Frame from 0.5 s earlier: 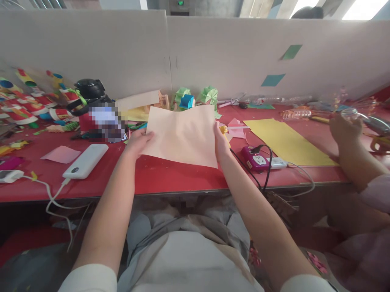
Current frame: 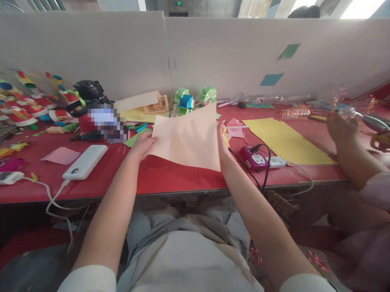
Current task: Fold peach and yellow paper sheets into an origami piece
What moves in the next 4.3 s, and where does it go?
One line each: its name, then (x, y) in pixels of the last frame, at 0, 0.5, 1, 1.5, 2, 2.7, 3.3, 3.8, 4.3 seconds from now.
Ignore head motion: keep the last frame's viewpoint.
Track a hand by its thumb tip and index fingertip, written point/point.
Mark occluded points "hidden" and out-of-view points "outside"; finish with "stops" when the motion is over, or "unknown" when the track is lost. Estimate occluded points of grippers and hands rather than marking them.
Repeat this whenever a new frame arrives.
large peach paper sheet: (186, 138) (184, 136) (175, 138) (175, 142) (174, 137) (185, 149) (187, 153) stops
left hand: (161, 138)/(161, 135) (157, 138)/(157, 133) (152, 139)/(152, 131) (165, 132)/(166, 131) (169, 135)/(166, 130) (175, 134)/(172, 134) (175, 132)/(170, 127) (173, 131)/(170, 127) (171, 132)/(170, 126)

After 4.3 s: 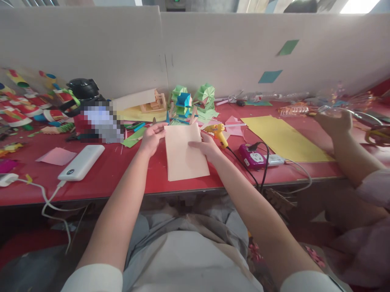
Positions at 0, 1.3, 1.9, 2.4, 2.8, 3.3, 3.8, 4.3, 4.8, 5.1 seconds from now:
left hand: (169, 131)/(168, 124) (168, 129)/(167, 125) (165, 129)/(164, 123) (162, 129)/(160, 125) (163, 129)/(161, 124) (169, 134)/(167, 132) (170, 133)/(168, 133) (169, 131)/(167, 132) (167, 129)/(164, 129) (167, 129)/(165, 129)

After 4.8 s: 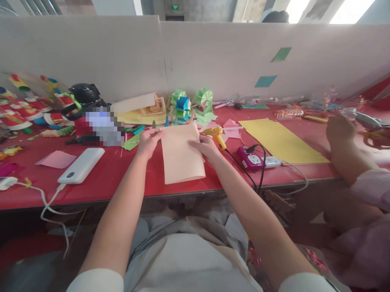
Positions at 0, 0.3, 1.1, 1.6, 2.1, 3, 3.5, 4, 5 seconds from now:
large peach paper sheet: (182, 153) (183, 153) (179, 154) (180, 156) (181, 157) (185, 159) (186, 180) (177, 167) (171, 161)
left hand: (166, 132)/(164, 132) (166, 132)/(164, 132) (165, 134)/(163, 135) (167, 135)/(165, 135) (171, 137)/(167, 138) (169, 142)/(167, 139) (181, 149)/(180, 149) (167, 139)/(167, 139) (181, 144)/(183, 144)
right hand: (188, 142)/(189, 139) (188, 142)/(189, 139) (193, 134)/(195, 140) (196, 132)/(197, 137) (200, 132)/(200, 136) (193, 138)/(195, 144) (181, 152)/(188, 159) (188, 150)/(188, 154) (190, 142)/(190, 145)

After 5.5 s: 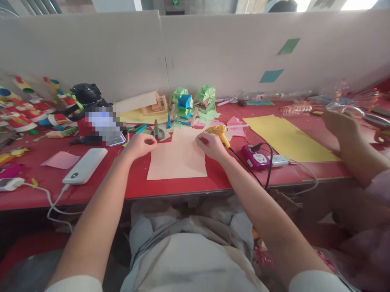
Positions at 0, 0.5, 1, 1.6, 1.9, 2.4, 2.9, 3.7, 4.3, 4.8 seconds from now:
large peach paper sheet: (177, 160) (176, 158) (181, 161) (168, 141) (174, 141) (184, 146) (176, 155) (175, 157) stops
left hand: (157, 145)/(156, 147) (172, 140)/(174, 139) (181, 141)/(184, 144) (151, 129)/(152, 130) (157, 130)/(157, 132) (178, 142)/(174, 131) (165, 130)/(177, 137) (167, 144)/(171, 141) (172, 144)/(174, 140) (172, 144)/(174, 141)
right hand: (198, 141)/(198, 144) (197, 140)/(197, 143) (193, 146)/(191, 147) (195, 136)/(193, 143) (193, 139)/(194, 146) (200, 133)/(201, 140) (196, 136)/(193, 142) unknown

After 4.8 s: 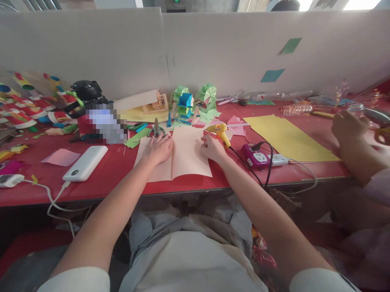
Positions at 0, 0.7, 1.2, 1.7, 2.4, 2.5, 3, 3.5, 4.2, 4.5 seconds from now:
large peach paper sheet: (174, 156) (174, 156) (173, 156) (173, 154) (173, 148) stops
right hand: (204, 147)/(202, 140) (201, 143)/(203, 143) (205, 147)/(203, 144) (198, 145)/(201, 145) (202, 133)/(202, 135) (201, 139)/(201, 135) (203, 143)/(202, 135) (203, 146)/(200, 138) (198, 143)/(202, 136) (200, 143)/(202, 137)

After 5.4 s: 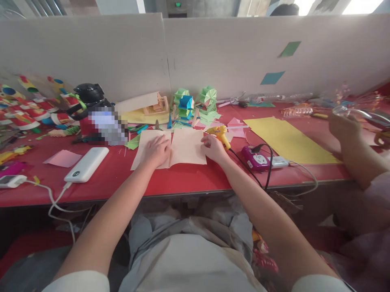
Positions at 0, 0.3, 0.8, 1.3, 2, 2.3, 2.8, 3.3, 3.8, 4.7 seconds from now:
right hand: (202, 148)/(202, 142) (198, 147)/(201, 139) (200, 148)/(201, 142) (197, 144)/(201, 139) (195, 144)/(198, 140) (199, 148)/(198, 142) (200, 149)/(198, 143) (195, 147)/(199, 139) (200, 150)/(199, 141) (201, 150)/(199, 141)

